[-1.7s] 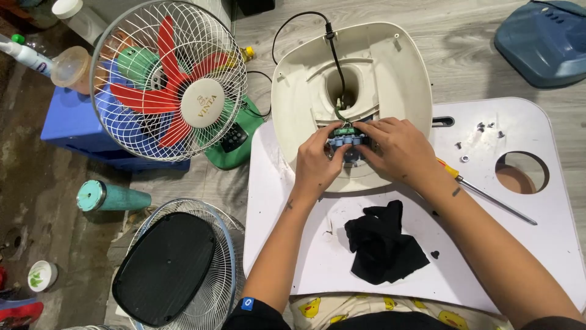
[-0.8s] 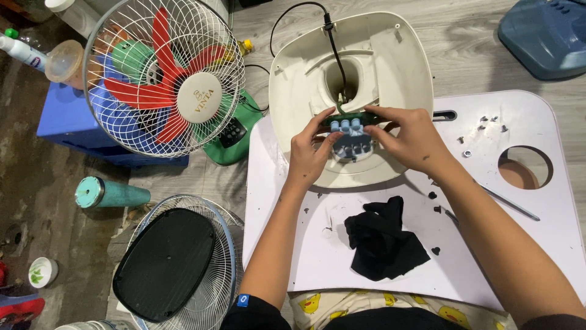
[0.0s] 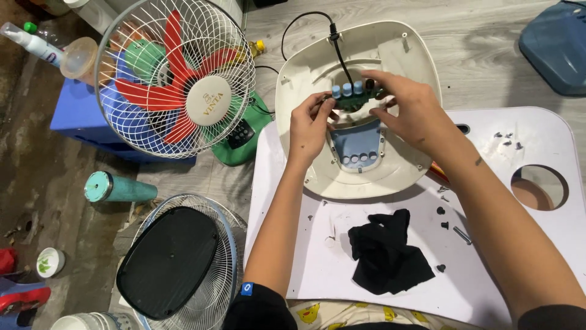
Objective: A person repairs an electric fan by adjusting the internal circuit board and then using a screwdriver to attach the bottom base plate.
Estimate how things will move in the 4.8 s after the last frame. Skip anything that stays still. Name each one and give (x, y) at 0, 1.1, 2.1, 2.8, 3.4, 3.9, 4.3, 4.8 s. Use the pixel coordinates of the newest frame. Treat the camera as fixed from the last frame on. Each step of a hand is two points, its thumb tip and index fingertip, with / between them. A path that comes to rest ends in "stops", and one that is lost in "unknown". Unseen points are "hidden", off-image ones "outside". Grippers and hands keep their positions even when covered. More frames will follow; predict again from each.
left hand: (330, 100)/(333, 94) (327, 94)/(332, 96) (333, 104)/(333, 82) (326, 106)/(340, 80) (332, 108)/(349, 78) (334, 106)/(334, 70) (334, 104)/(339, 82) (331, 107)/(338, 91)
right hand: (375, 111)/(365, 69) (374, 95)/(368, 74) (373, 98)/(366, 71) (371, 99)/(363, 75) (373, 99)/(362, 78) (378, 96)/(366, 77) (377, 96)/(367, 79) (384, 88)/(377, 45)

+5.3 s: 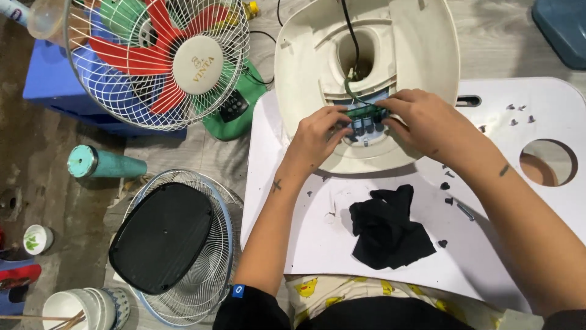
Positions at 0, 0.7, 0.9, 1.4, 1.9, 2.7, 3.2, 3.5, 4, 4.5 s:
green circuit board with blue buttons: (364, 116) (364, 105) (361, 96) (360, 111) (363, 128) (364, 131) (360, 132) (362, 131) (363, 129) (362, 117)
cream plastic fan base: (366, 78) (366, 78) (366, 78) (366, 78) (366, 78) (366, 78) (375, 79) stops
left hand: (349, 129)/(351, 117) (351, 121)/(348, 105) (347, 113)/(341, 99) (348, 123)/(345, 112) (345, 135)/(351, 122) (346, 138)/(352, 125) (308, 132)/(301, 114) (304, 126)/(302, 113) (308, 128)/(287, 104) (305, 131)/(286, 105)
right hand: (386, 121)/(381, 106) (381, 107)/(373, 94) (379, 96)/(374, 86) (378, 117)/(374, 104) (382, 136)/(378, 125) (382, 140)/(379, 132) (383, 140)/(370, 130) (389, 136)/(373, 131) (381, 138)/(369, 115) (376, 124)/(359, 106)

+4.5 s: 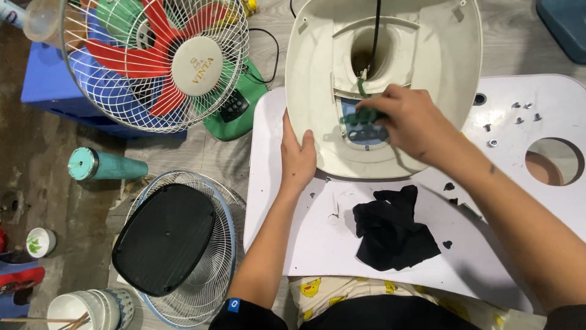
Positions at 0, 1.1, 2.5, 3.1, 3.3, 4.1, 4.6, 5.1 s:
green circuit board with blue buttons: (365, 116) (365, 134) stops
small metal screw: (327, 181) (327, 181) (327, 181) (332, 178) (329, 178) (347, 133) stops
left hand: (307, 132)/(287, 105) (307, 134)/(289, 106) (309, 140)/(300, 120) (334, 182)/(327, 178) (331, 182)/(328, 178) (341, 135)/(345, 130) (343, 134)/(345, 130) (343, 135)/(347, 136)
right hand: (380, 123)/(363, 105) (376, 135)/(364, 125) (376, 139)/(364, 127) (378, 138)/(364, 126) stops

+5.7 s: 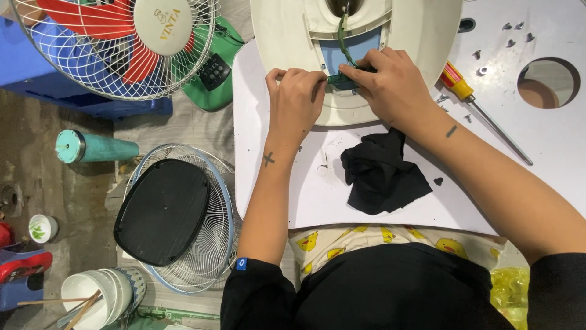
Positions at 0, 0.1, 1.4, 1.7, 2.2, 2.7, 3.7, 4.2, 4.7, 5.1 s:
small metal screw: (300, 148) (300, 148) (300, 148) (300, 148) (300, 148) hidden hidden (294, 141) (342, 101) (373, 72)
left hand: (321, 80)/(323, 82) (325, 82)/(325, 83) (321, 81)/(325, 82) (321, 80)/(321, 84) (321, 80)/(325, 73) (322, 79)/(321, 84) (320, 79)/(325, 78) (303, 147)/(294, 139) (341, 103)/(337, 99) (368, 69)/(356, 65)
right hand: (363, 85)/(341, 67) (362, 84)/(341, 66) (362, 82)/(341, 66) (363, 81)/(340, 66) (364, 79)/(340, 66) (362, 81)/(340, 67) (363, 79)/(340, 66) (359, 79)/(341, 57) (360, 86)/(349, 71) (375, 71)/(374, 64)

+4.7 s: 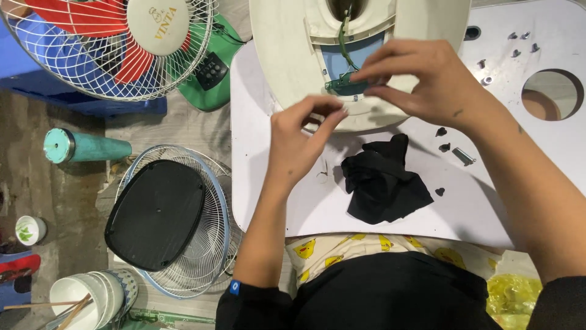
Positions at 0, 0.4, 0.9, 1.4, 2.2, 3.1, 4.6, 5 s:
green circuit board with blue buttons: (351, 84) (357, 82) (364, 79) stops
screwdriver with red and yellow handle: hidden hidden hidden hidden hidden (486, 111) (405, 63) (411, 57)
small metal screw: (345, 110) (378, 81) (387, 76) (386, 78) (386, 75) (387, 78) hidden hidden
left hand: (344, 113)/(341, 109) (374, 79)/(361, 74) (352, 87)/(356, 69) (350, 86)/(355, 79) (335, 85)/(366, 75) (334, 88)/(371, 76) stops
right hand: (364, 95)/(353, 80) (380, 81)/(380, 73) (393, 80)/(391, 73) (394, 80)/(389, 77) (392, 75)/(395, 70) (490, 117)/(493, 114) (416, 49)/(408, 50) (424, 45)/(417, 46)

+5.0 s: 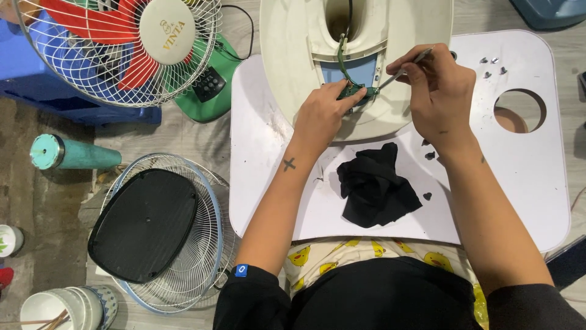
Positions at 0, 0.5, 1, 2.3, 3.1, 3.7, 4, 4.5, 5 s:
green circuit board with blue buttons: (356, 92) (357, 93) (357, 92) (357, 92) (358, 92) (358, 93) (345, 96) stops
cream plastic fan base: (355, 49) (355, 49) (355, 49) (355, 49) (355, 49) (355, 49) (355, 49) (365, 46) (368, 46)
screwdriver with red and yellow handle: (403, 71) (404, 74) (398, 77) (401, 80) (400, 84) (399, 83) (408, 86) (377, 76) (344, 79)
left hand: (330, 102)/(363, 91) (331, 104)/(363, 91) (333, 103)/(365, 90) (335, 101)/(364, 89) (346, 100)/(361, 95) (344, 99)/(363, 95) (298, 71)/(279, 45) (291, 79)/(274, 56) (291, 78)/(275, 54)
right hand: (412, 62)/(406, 63) (414, 64)/(409, 64) (391, 74)/(390, 71) (390, 77)/(385, 64) (381, 83)/(379, 78) (385, 79)/(378, 84) (392, 82)/(384, 81) (357, 83)/(357, 76) (336, 87)/(331, 84)

